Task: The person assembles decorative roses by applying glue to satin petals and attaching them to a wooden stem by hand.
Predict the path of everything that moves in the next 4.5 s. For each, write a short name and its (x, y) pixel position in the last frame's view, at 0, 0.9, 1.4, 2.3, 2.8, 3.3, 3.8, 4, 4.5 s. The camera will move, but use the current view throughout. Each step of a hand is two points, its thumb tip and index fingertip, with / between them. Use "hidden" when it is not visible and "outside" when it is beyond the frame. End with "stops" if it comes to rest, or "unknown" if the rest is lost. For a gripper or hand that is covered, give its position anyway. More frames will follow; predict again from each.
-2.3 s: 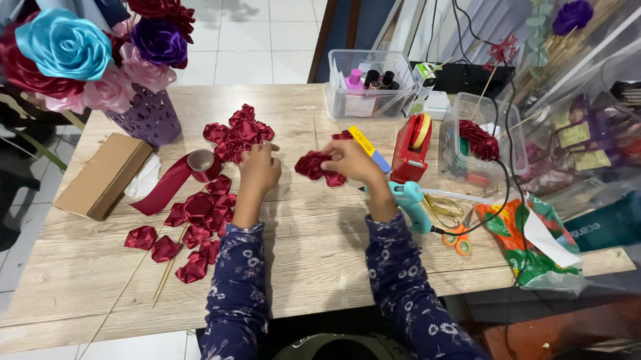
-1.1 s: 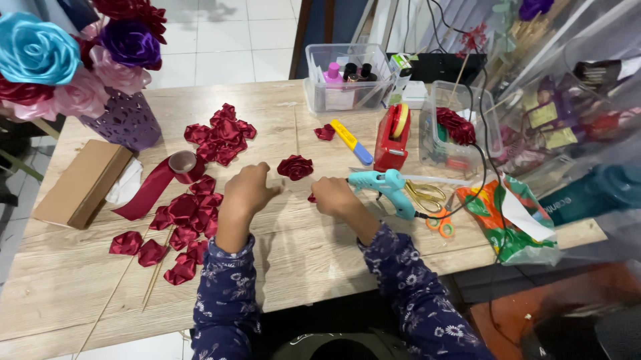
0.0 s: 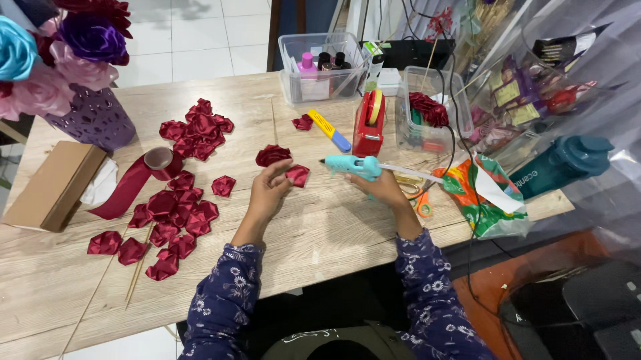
dark red satin rose on a wooden stem: (272, 156) (272, 156) (272, 156) (272, 156) (272, 156) (272, 156) (265, 157) (266, 148) (279, 122)
dark red satin petal: (297, 176) (299, 173) (300, 173) (300, 175) (300, 173) (241, 156) (232, 158) (230, 157) (244, 130)
turquoise hot glue gun: (359, 167) (341, 187) (340, 187) (348, 179) (362, 167) (362, 170) stops
left hand: (294, 180)/(291, 160) (297, 179)/(295, 162) (297, 180)/(295, 163) (298, 180)/(296, 163) (298, 179)/(296, 160) (235, 160)/(222, 143) (228, 161)/(222, 150) (226, 162)/(220, 151) (247, 135)/(238, 121)
right hand: (341, 180)/(353, 170) (329, 197)/(343, 193) (329, 198)/(343, 193) (338, 191)/(353, 195) (342, 174)/(362, 183) (366, 201)/(384, 194) (274, 169)/(256, 140) (272, 161)/(262, 143) (279, 130)/(285, 103)

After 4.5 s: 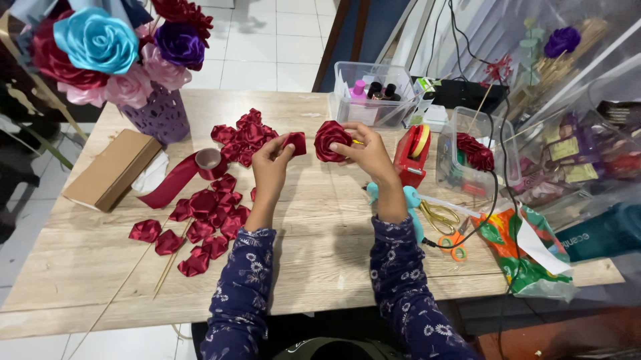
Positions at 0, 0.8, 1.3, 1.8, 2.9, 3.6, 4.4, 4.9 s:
dark red satin rose on a wooden stem: (333, 141) (327, 148) (328, 148) (323, 148) (319, 150) (316, 155) (316, 164) (312, 168)
dark red satin petal: (294, 143) (308, 145) hidden hidden hidden hidden hidden hidden
left hand: (295, 148)/(290, 134) (314, 148)/(312, 133) (314, 145)/(316, 133) (324, 161)/(317, 133) (324, 159)/(318, 142) (316, 164)/(312, 154) (304, 164)/(302, 147) (294, 166)/(297, 152)
right hand: (329, 147)/(338, 123) (328, 155)/(331, 136) (328, 155)/(331, 135) (324, 156)/(326, 137) (326, 157)/(324, 135) (322, 160)/(321, 144) (321, 167)/(321, 151) (338, 171)/(341, 147)

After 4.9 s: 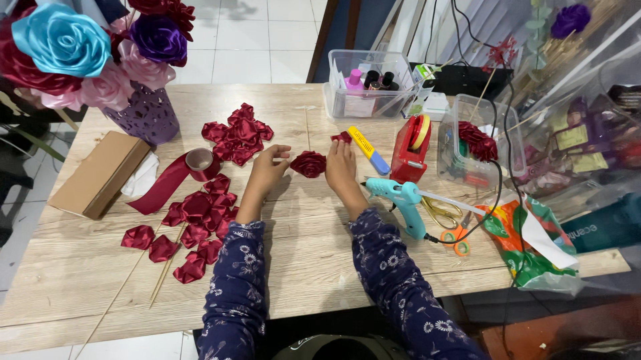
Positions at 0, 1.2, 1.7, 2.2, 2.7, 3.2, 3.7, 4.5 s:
dark red satin petal: (342, 138) (343, 205) (331, 202) (327, 193) (329, 194) (330, 196) stops
turquoise hot glue gun: (401, 197) (401, 197) (388, 204) (379, 215) (379, 215) (383, 208) (388, 212) (389, 210)
left hand: (287, 165)/(291, 149) (338, 208)/(332, 193) (328, 202)/(329, 191) (327, 202)/(322, 180) (329, 204)/(325, 183) (330, 205)/(327, 185) (332, 208)/(330, 188) (333, 208)/(331, 189)
right hand: (334, 166)/(337, 142) (371, 219)/(377, 218) (380, 215)/(388, 214) (367, 222)/(379, 220) (365, 223)/(380, 224) (367, 216)/(385, 221) (371, 217)/(386, 224) (372, 217)/(386, 218)

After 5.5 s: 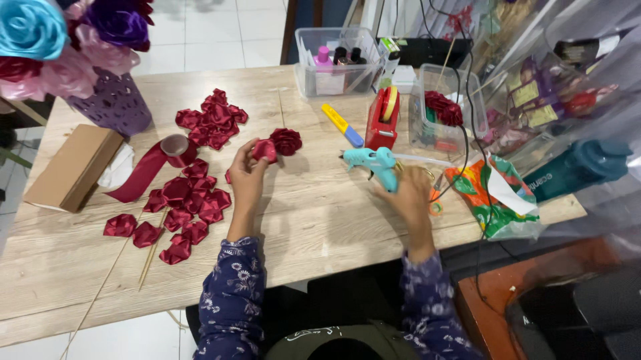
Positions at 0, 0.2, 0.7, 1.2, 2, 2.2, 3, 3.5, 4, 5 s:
dark red satin rose on a wooden stem: (285, 141) (285, 141) (287, 134) (303, 118) (295, 121) (295, 121) (291, 124) (290, 128) (290, 131) (293, 118)
dark red satin petal: (264, 151) (241, 148) (244, 147) (266, 123) (275, 118) (276, 118) hidden hidden hidden hidden
left hand: (268, 159)/(256, 138) (244, 157)/(233, 143) (245, 155)/(235, 137) (273, 127)/(269, 115) (286, 123)/(280, 109) (285, 123)/(283, 109) (298, 136)/(287, 112) (293, 128)/(287, 113) (294, 134)/(288, 122) (297, 121)/(286, 101)
right hand: (369, 188)/(398, 173) (356, 197)/(371, 195) (286, 144)/(279, 124) (302, 122)/(305, 106) (297, 124)/(297, 111) (298, 123)/(298, 111) (291, 130)/(292, 114) (291, 131)/(290, 113) (296, 134)/(293, 116) (300, 115)/(299, 100)

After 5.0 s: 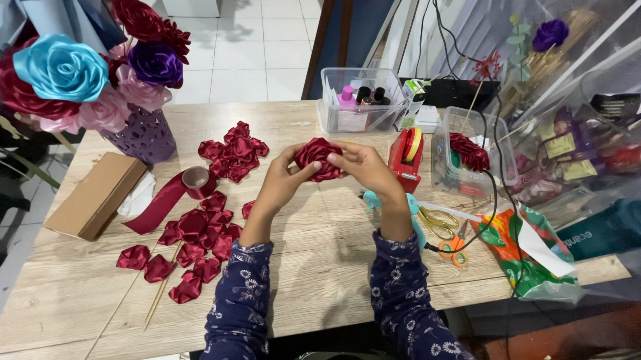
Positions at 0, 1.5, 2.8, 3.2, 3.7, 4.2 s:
dark red satin rose on a wooden stem: (319, 159) (308, 152) (321, 150) (338, 141) (337, 141) (332, 145)
left hand: (322, 164)/(312, 142) (307, 159)/(300, 134) (308, 155)/(304, 133) (294, 156)/(289, 136) (324, 156)/(319, 137) (322, 154)/(315, 140)
right hand: (326, 158)/(325, 141) (345, 151)/(342, 150) (324, 152)/(323, 148) (345, 148)/(343, 129) (339, 151)/(343, 122) (328, 156)/(330, 130)

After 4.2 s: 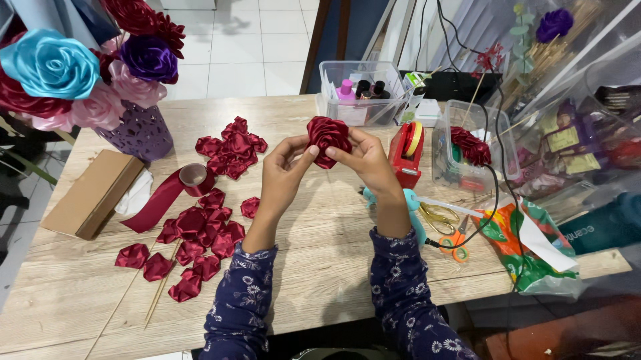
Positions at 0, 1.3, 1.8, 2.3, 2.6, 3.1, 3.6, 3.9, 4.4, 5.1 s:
dark red satin rose on a wooden stem: (329, 140) (321, 152) (327, 147) (326, 155) (330, 156) (331, 158) (430, 109) (401, 121) (407, 122) (523, 142)
left hand: (319, 149)/(312, 135) (321, 157)/(311, 140) (284, 134)/(298, 129) (323, 174)/(314, 130) (321, 176)/(315, 133) (319, 180)/(315, 134) (285, 147)/(285, 128) (323, 153)/(324, 132) (358, 120)/(375, 112) (421, 156)/(428, 138)
right hand: (324, 151)/(326, 125) (316, 160)/(317, 145) (327, 160)/(327, 133) (334, 150)/(325, 139) (339, 152)/(332, 137) (335, 171)/(330, 140) (437, 125)/(437, 110) (407, 131)/(412, 110) (411, 132)/(419, 111) (527, 151)/(548, 137)

